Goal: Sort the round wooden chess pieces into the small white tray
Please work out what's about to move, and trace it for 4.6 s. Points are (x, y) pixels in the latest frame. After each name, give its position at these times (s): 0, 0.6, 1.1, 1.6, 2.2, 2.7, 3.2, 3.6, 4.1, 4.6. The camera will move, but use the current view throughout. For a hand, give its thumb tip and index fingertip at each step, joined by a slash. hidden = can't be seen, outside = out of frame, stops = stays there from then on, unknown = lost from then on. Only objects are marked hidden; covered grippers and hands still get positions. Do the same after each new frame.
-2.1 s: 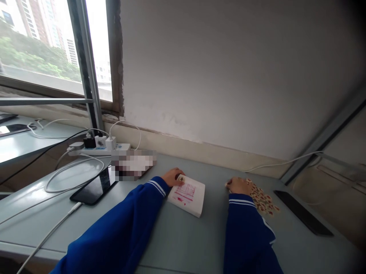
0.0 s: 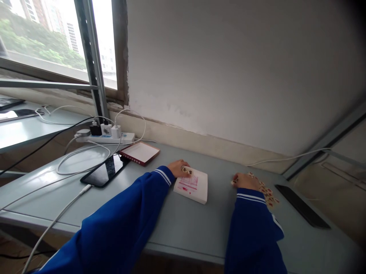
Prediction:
round wooden chess piece: (233, 183) (231, 180) (199, 174) (197, 174) stops
round wooden chess piece: hidden hidden hidden hidden (232, 180) (205, 176) stops
left hand: (190, 177)/(189, 169) (190, 176)/(189, 169) (190, 176)/(190, 169) (189, 174)/(190, 168) (186, 167)/(185, 168) stops
right hand: (234, 183)/(234, 181) (234, 182)/(232, 179) (198, 178)/(198, 175) (200, 174)/(200, 174) (233, 181)/(235, 181) (204, 179)/(205, 176) (201, 178)/(202, 176) (198, 178)/(200, 175) (210, 171)/(210, 171) unknown

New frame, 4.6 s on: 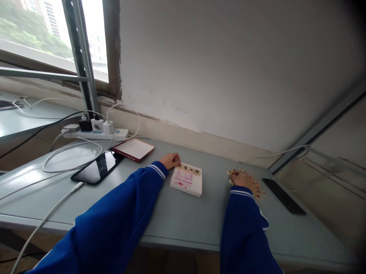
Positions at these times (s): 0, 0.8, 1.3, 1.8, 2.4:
left hand: (181, 163)/(179, 163) (181, 163)/(180, 164) (183, 170)/(180, 164) (182, 171)/(180, 165) (183, 165)/(181, 160)

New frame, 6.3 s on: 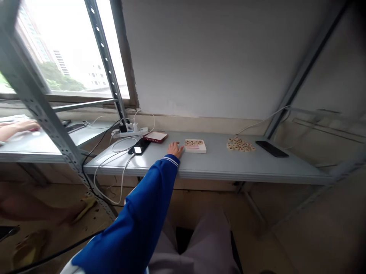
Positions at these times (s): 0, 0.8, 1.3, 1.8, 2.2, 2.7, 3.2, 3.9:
round wooden chess piece: hidden hidden hidden hidden (227, 149) (200, 142) (196, 145) hidden

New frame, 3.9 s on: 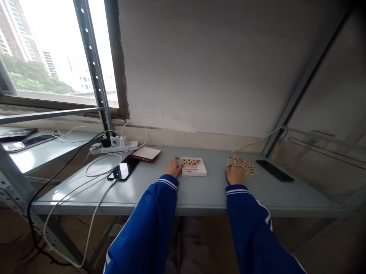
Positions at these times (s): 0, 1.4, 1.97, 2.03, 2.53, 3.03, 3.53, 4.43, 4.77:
round wooden chess piece: (228, 167) (200, 162) (201, 163) (201, 163) (201, 163) hidden hidden hidden hidden
round wooden chess piece: hidden hidden hidden hidden (214, 157) (187, 161) (186, 165) stops
right hand: (228, 169)/(229, 167) (200, 164)/(199, 163) (211, 157)/(210, 157) (217, 158)/(217, 157) (215, 158)/(214, 156) (187, 165)/(187, 162) (189, 167)/(188, 167) (227, 167)/(225, 165) (228, 168)/(226, 165)

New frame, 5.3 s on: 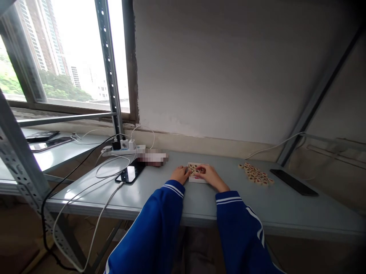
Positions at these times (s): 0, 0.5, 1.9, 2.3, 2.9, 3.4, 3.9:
round wooden chess piece: hidden hidden hidden hidden hidden (229, 172) (208, 169)

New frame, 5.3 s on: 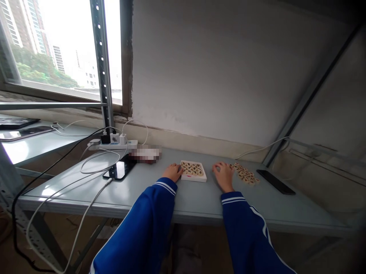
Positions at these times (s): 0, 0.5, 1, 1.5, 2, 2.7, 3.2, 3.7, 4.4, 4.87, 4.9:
round wooden chess piece: hidden (230, 176) (184, 172) (185, 176) (185, 174) (185, 174) hidden hidden hidden hidden hidden
round wooden chess piece: hidden hidden hidden hidden hidden (221, 169) (203, 166) (190, 172) stops
right hand: (214, 166)/(213, 169) (231, 177)/(229, 175) (186, 173)/(184, 168) (188, 174)/(189, 177) (207, 166)/(205, 166) (223, 169)/(222, 170) (203, 169)/(204, 164) (192, 174)/(191, 171) (194, 172)/(195, 177) (229, 167)/(232, 164) (230, 169)/(234, 166)

